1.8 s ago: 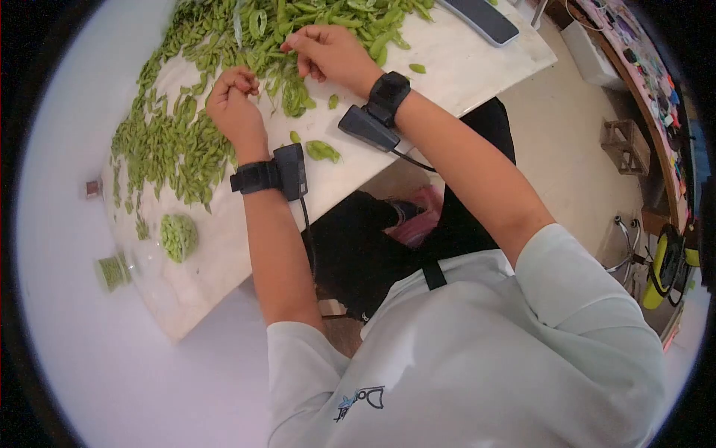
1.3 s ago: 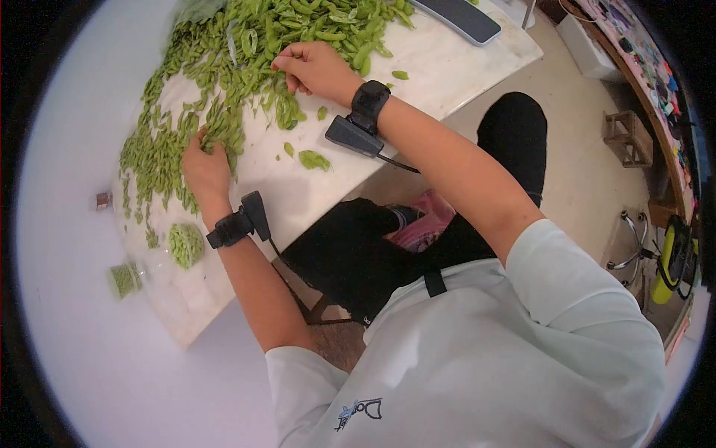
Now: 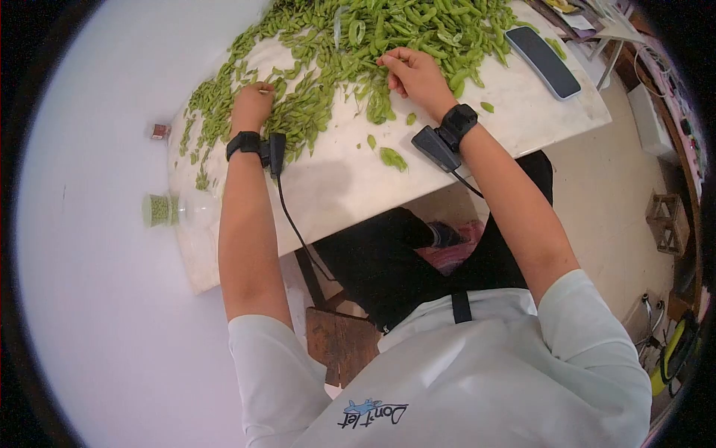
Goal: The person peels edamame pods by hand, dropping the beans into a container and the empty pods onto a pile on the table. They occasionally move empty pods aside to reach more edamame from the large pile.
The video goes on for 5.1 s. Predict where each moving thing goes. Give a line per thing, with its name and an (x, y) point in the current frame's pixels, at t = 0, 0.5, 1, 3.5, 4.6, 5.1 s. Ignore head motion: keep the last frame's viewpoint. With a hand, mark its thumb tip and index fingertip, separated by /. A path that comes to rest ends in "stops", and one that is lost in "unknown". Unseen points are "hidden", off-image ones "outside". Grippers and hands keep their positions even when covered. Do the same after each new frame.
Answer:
left hand: (268, 95)/(269, 90) (275, 89)/(276, 83) (267, 80)/(278, 69) unknown

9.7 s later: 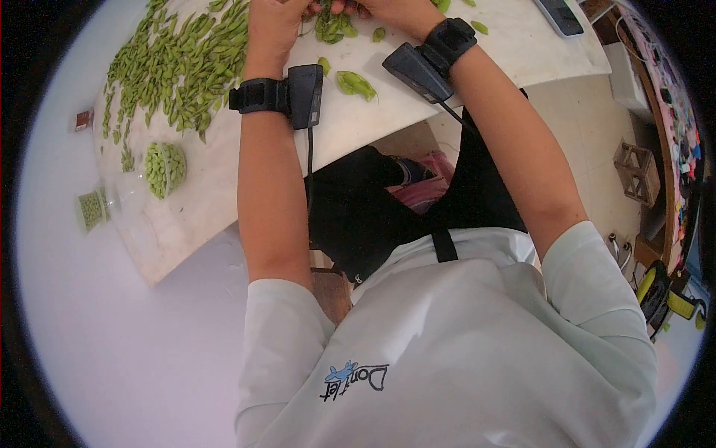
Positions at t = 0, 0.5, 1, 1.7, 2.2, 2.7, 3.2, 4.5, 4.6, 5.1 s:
green edamame pod: (326, 6) (326, 4) (324, 6) (327, 3) (327, 3) (328, 3) (328, 3) outside stops

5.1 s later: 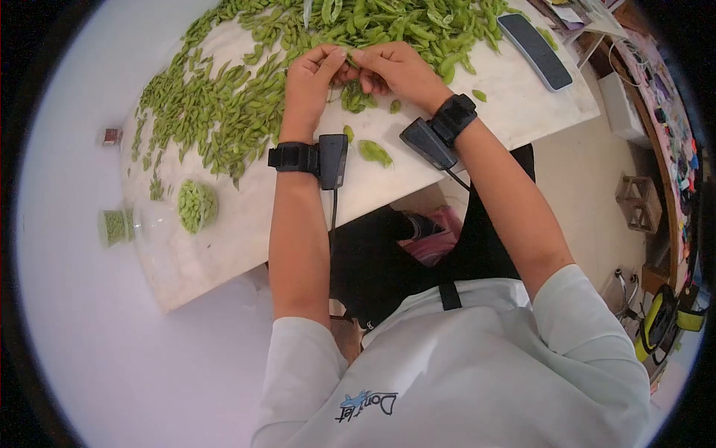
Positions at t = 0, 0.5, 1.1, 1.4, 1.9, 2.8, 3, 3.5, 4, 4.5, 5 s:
green edamame pod: (349, 56) (358, 55) (355, 53) (351, 56) (359, 53) (364, 22) hidden hidden hidden hidden hidden
left hand: (340, 52)/(349, 58) (352, 61)/(348, 52) (342, 55)/(344, 50) (317, 50)/(323, 50) (358, 60)/(351, 52) (275, 46)/(288, 64) (193, 109)/(207, 118) (176, 196)/(171, 190) (262, 85)/(265, 78) (272, 76)/(271, 61) (334, 168)/(324, 155)
right hand: (355, 55)/(355, 80) (364, 47)/(377, 74) (361, 47)/(382, 76) (359, 47)/(378, 77) (361, 45)/(377, 76) (371, 36)/(363, 53) (366, 37)/(352, 42) (365, 46)/(356, 51) (381, 53)/(362, 53) (373, 55)/(357, 56) (368, 56)/(354, 56)

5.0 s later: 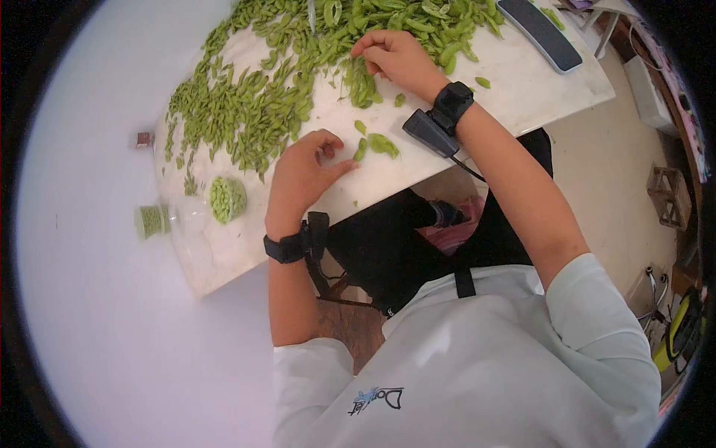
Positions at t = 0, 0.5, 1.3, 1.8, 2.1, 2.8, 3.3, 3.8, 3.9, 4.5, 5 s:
green edamame pod: (360, 149) (344, 74) (347, 54) (318, 47) (319, 42) (350, 54) (346, 54) (340, 73) (340, 77) (341, 53) (344, 54)
left hand: (344, 160)/(335, 148) (343, 86)/(338, 80) (336, 53)/(354, 60) (312, 50)/(323, 55) (310, 50)/(318, 51) (342, 61)/(343, 55) (333, 51)/(343, 53) (329, 53)/(338, 54) (329, 53)/(337, 54) (329, 55)/(333, 47) (339, 60)/(341, 47)
right hand: (366, 54)/(354, 55) (347, 61)/(347, 61) (351, 41)/(355, 50) (357, 44)/(358, 41) (359, 39)/(352, 24) (355, 49)/(356, 56) (353, 50)/(352, 55) (345, 71)/(347, 76) (345, 74)/(347, 79) (351, 56)/(347, 49) (352, 57)/(348, 50)

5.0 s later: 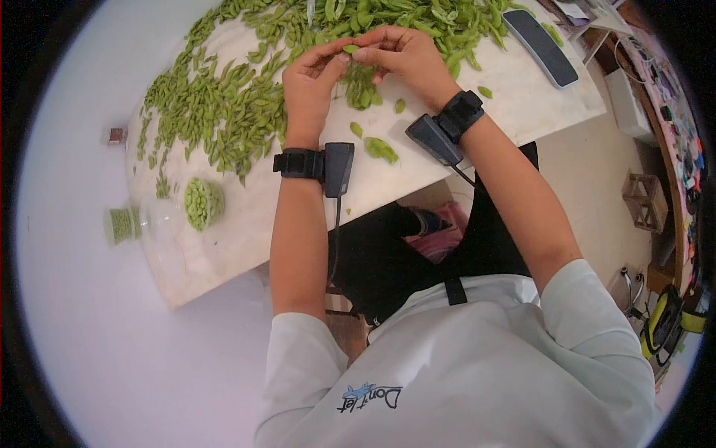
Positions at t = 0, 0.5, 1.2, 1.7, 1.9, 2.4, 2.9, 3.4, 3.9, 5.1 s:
green edamame pod: (350, 49) (349, 50) (351, 49) (351, 50) (352, 49) (351, 52) (349, 56) (347, 56) (349, 51) (346, 65)
right hand: (361, 53)/(355, 46) (358, 57)/(354, 48) (359, 55)/(357, 50) (359, 56)/(357, 50) (359, 56)/(358, 51) (358, 59)/(356, 53) (358, 60)/(357, 55) (358, 57)/(353, 53) (360, 53)/(353, 50) (357, 59)/(354, 60)

